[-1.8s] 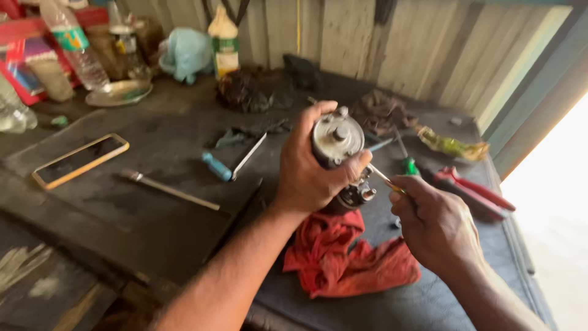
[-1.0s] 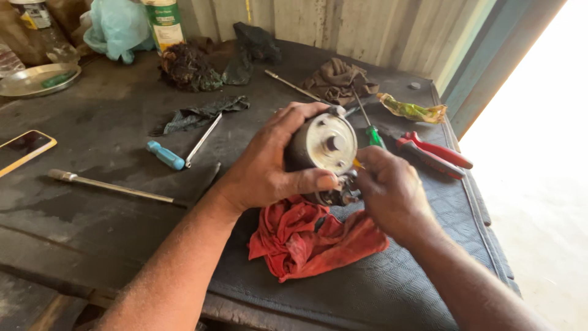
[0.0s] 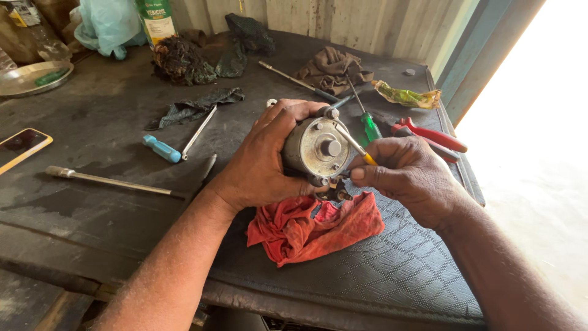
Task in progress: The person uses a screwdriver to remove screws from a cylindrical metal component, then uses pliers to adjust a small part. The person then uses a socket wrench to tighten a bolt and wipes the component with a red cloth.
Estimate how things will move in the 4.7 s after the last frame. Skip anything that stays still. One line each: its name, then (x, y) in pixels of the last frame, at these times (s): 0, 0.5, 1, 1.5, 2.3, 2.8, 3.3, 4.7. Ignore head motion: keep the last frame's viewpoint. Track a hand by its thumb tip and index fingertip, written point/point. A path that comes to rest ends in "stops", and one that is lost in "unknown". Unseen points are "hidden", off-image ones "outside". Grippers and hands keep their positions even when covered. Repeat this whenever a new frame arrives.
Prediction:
cylindrical metal starter motor: (317, 156) (318, 146) (322, 147) (320, 137) (333, 132) (337, 138) (335, 136) (323, 129)
yellow-handled screwdriver: (370, 160) (369, 170) (373, 193) (445, 141) (451, 139) (433, 151) (473, 144) (420, 170)
left hand: (323, 187)/(323, 109) (329, 184)/(321, 101) (333, 189)/(324, 99) (329, 169)/(317, 89) (332, 153)/(326, 87) (335, 157)/(333, 92) (331, 158)/(329, 92) (322, 150)/(318, 85)
right hand: (356, 174)/(354, 176) (354, 182)/(351, 172) (341, 198)/(354, 164) (417, 146)/(409, 118) (450, 129)/(465, 121) (437, 134)/(451, 133) (476, 130)/(488, 134) (424, 177)/(419, 159)

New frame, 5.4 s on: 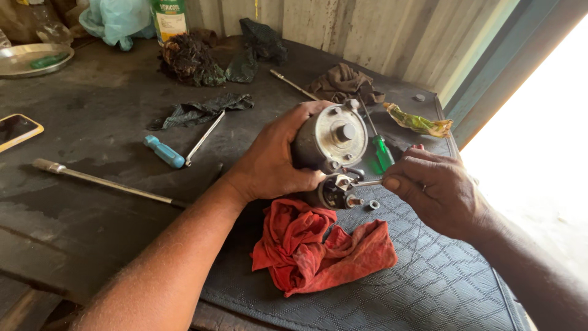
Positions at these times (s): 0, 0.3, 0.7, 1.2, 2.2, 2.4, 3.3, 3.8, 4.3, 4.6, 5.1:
cylindrical metal starter motor: (330, 153) (334, 159) (332, 159) (336, 165) (337, 171) (341, 170) (351, 170) (352, 172) (351, 174) (353, 177) (349, 150)
yellow-handled screwdriver: (386, 181) (389, 182) (410, 175) (398, 188) (394, 194) (407, 151) (386, 229) (393, 229) (383, 224) (382, 228) (414, 187)
left hand: (322, 176)/(331, 107) (323, 182)/(337, 112) (324, 182)/(338, 112) (324, 185)/(343, 118) (323, 191)/(347, 124) (325, 188)/(349, 125) (340, 189)/(356, 123) (337, 192)/(360, 128) (338, 193)/(357, 128) (335, 197)/(359, 134) (343, 177)/(334, 110)
right hand: (387, 182)/(390, 178) (386, 184)/(389, 179) (376, 187)/(380, 180) (366, 197)/(372, 190) (368, 203)/(380, 194) (384, 151)/(399, 153) (357, 241)/(382, 198) (351, 242)/(381, 205) (348, 243)/(372, 211) (349, 248)/(376, 218) (391, 207)/(415, 179)

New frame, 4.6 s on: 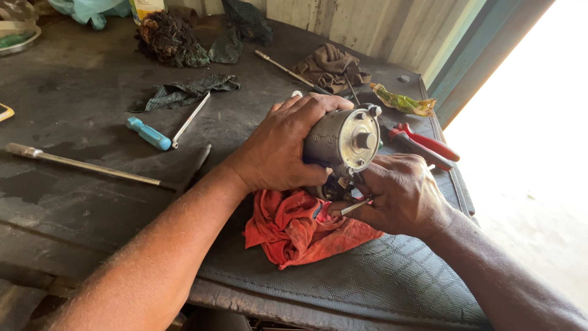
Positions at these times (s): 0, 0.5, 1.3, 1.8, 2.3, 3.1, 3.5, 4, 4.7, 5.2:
cylindrical metal starter motor: (339, 152) (334, 125) (308, 112) (311, 114) (312, 113) (310, 107) (312, 110) (299, 109) (292, 110) (294, 121)
yellow-handled screwdriver: (367, 200) (399, 160) (374, 156) (371, 157) (374, 161) (351, 157) (360, 153) (353, 141) (345, 147) (492, 99)
left hand: (321, 172)/(344, 107) (329, 152)/(319, 84) (315, 131)/(287, 81) (323, 134)/(290, 81) (329, 132)/(291, 83) (326, 132)/(289, 79) (326, 134)/(289, 83) (310, 131)/(274, 81) (304, 132)/(271, 83) (302, 145)/(276, 90)
right hand: (336, 221)/(361, 191) (376, 181)/(398, 154) (375, 165)/(371, 147) (369, 163)/(367, 144) (374, 167)/(373, 156) (347, 160)/(339, 158) (352, 150)/(347, 146) (355, 144)/(348, 140) (333, 118)/(337, 112) (517, 50)/(464, 75)

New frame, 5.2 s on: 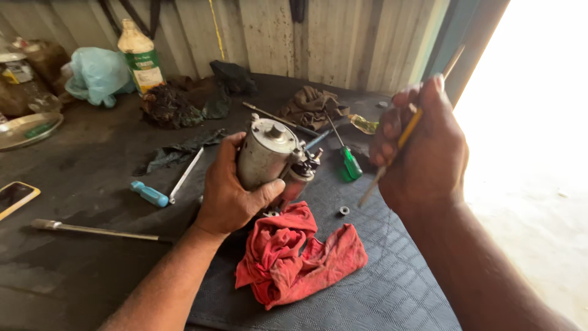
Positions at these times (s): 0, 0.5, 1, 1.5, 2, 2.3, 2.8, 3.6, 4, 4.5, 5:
cylindrical metal starter motor: (272, 162) (271, 166) (271, 176) (274, 170) (292, 186) (293, 185) (286, 184) (292, 186) (295, 187) (297, 192) (300, 191)
yellow-handled screwdriver: (409, 129) (387, 97) (349, 114) (313, 210) stops
red-handled pliers: (390, 167) (390, 167) (390, 167) (390, 167) (385, 158) (402, 172) (407, 174) (374, 165) (379, 176) (378, 196) (380, 185)
left hand: (281, 183)/(253, 137) (281, 190)/(251, 141) (283, 205)/(255, 151) (281, 203)/(261, 141) (285, 218)/(285, 151) (285, 215)/(286, 150) (278, 220)/(288, 152) (283, 223)/(299, 152) (281, 222)/(301, 156) (283, 222)/(301, 154) (287, 226)/(306, 155)
right hand: (443, 77)/(404, 103) (458, 58)/(397, 90) (333, 116)/(334, 126) (337, 150)/(332, 144) (372, 164)/(380, 149) (407, 186)/(404, 167) (424, 187)/(404, 157) (386, 168)/(365, 153) (382, 174)/(376, 162) (385, 186)/(371, 171) (384, 191)/(370, 177)

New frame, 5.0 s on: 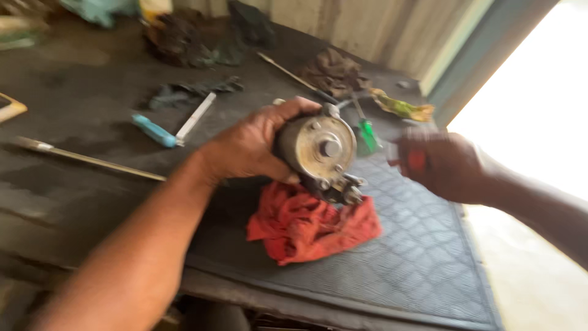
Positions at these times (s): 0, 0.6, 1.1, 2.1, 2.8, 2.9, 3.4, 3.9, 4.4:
cylindrical metal starter motor: (317, 154) (315, 134) (316, 128) (316, 122) (319, 120) (319, 121) (319, 120) (318, 121) (313, 123)
red-handled pliers: (415, 159) (378, 177) (382, 190) (409, 141) (447, 113) (446, 116) (447, 119) (454, 118) (483, 89)
left hand: (298, 188)/(330, 117) (298, 165)/(321, 103) (302, 163)/(320, 97) (323, 156)/(306, 95) (326, 154)/(307, 97) (325, 154)/(308, 97) (327, 152)/(310, 95) (324, 153)/(308, 97) (318, 159)/(307, 100)
right hand: (395, 169)/(382, 153) (385, 190)/(374, 165) (385, 211)/(385, 177) (405, 124)/(432, 103) (495, 90)/(524, 76) (494, 94)/(527, 82) (521, 81)/(548, 74) (523, 81)/(555, 73) (549, 52)/(581, 41)

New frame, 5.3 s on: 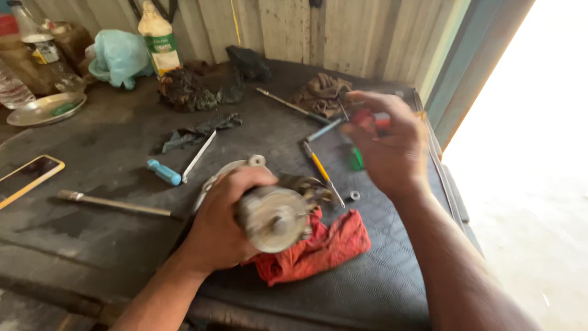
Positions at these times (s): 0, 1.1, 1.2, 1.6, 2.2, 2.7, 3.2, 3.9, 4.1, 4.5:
cylindrical metal starter motor: (271, 210) (277, 200) (277, 195) (276, 194) (271, 194) (269, 194) (268, 189) (265, 185) (262, 185) (267, 187)
red-handled pliers: (372, 121) (363, 185) stops
left hand: (288, 229)/(270, 180) (291, 236)/(274, 182) (294, 237)/(278, 175) (295, 200)/(257, 155) (278, 194)/(254, 161) (278, 196)/(275, 184) (277, 194)/(274, 183) (266, 196)/(266, 189) (262, 192)/(264, 187) (267, 192)/(268, 187)
right hand: (351, 129)/(356, 100) (329, 123)/(274, 128) (330, 118)/(281, 115) (328, 133)/(286, 124) (330, 127)/(276, 122) (300, 147)/(283, 141) (292, 199)/(287, 194) (281, 201)/(275, 200) (282, 205)/(275, 201) (287, 193)/(280, 195)

